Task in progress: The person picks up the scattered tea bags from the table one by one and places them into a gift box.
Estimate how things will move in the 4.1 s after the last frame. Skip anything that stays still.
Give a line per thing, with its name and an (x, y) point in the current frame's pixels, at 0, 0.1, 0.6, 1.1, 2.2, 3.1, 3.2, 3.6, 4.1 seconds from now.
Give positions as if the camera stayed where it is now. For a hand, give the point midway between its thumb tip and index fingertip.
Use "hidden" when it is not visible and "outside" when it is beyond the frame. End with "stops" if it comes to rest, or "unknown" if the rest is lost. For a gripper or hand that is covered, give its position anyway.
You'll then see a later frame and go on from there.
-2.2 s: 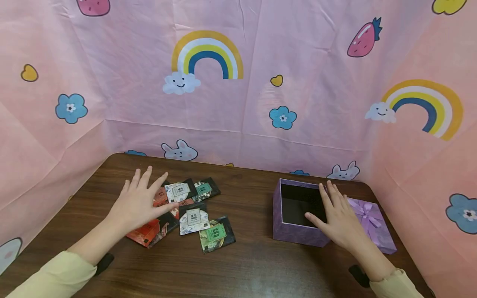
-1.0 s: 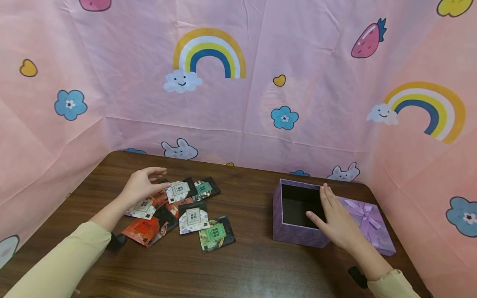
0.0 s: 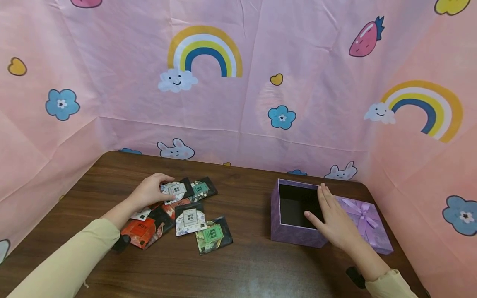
pale green and black tea bag: (177, 191) (177, 191) (175, 189) (174, 186) (191, 180) (261, 179) (269, 179) (292, 187) (295, 204)
left hand: (169, 188) (169, 188) (168, 184) (162, 175) (180, 160) (257, 158) (267, 158) (294, 167) (301, 189)

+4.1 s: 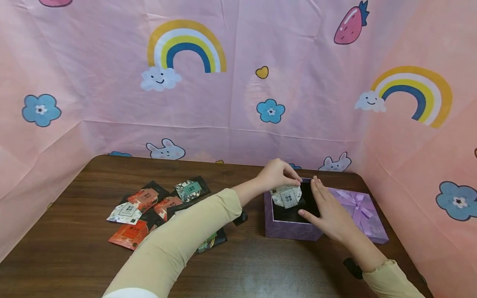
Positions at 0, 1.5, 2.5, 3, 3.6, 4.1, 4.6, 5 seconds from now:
pale green and black tea bag: (288, 199) (285, 209) stops
left hand: (293, 183) (293, 195) (245, 165) (211, 164) (185, 172) (176, 178) (176, 183) (180, 187)

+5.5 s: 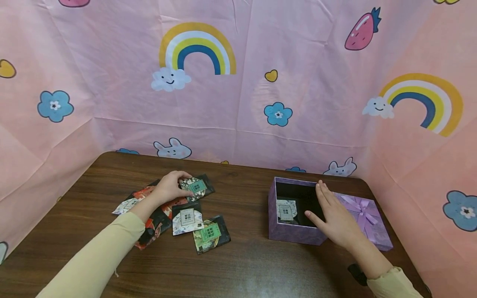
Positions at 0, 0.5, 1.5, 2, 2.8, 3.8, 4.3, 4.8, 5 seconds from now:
dark green tea bag: (198, 187) (197, 184) (204, 174) (218, 172) (265, 169) (293, 203) (291, 210) stops
left hand: (186, 186) (185, 178) (194, 162) (213, 156) (264, 152) (295, 189) (295, 200) (293, 196) (292, 192)

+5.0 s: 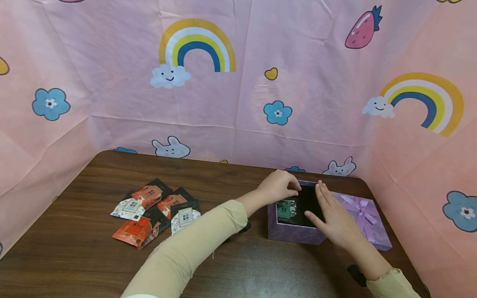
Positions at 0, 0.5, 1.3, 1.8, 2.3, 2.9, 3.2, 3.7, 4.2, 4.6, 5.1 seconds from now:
white and black tea bag: (185, 217) (185, 217) (185, 217) (185, 217) (185, 217) (185, 217) (185, 217) (187, 221) (188, 220) (196, 219) (199, 217)
left hand: (292, 192) (280, 184) (232, 171) (197, 169) (171, 184) (162, 209) (166, 211) (173, 208) (175, 210) (189, 210) (191, 208)

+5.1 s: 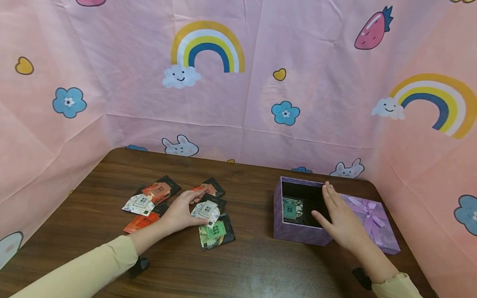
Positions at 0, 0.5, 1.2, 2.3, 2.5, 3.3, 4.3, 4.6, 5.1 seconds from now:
white and black tea bag: (209, 210) (210, 208) (211, 207) (213, 191) (223, 188) (290, 184) (297, 207) stops
left hand: (199, 205) (199, 206) (196, 205) (204, 179) (216, 174) (293, 172) (305, 203) (304, 204) (301, 202)

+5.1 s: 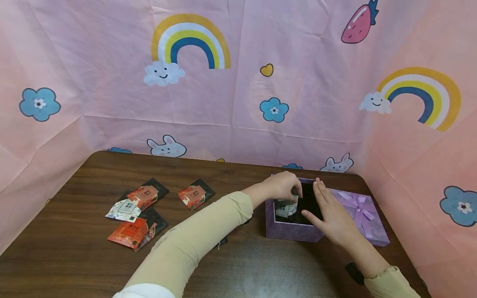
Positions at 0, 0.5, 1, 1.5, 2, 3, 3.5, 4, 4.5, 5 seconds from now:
left hand: (292, 200) (289, 191) (268, 188) (227, 177) (193, 176) (184, 191) (188, 194) stops

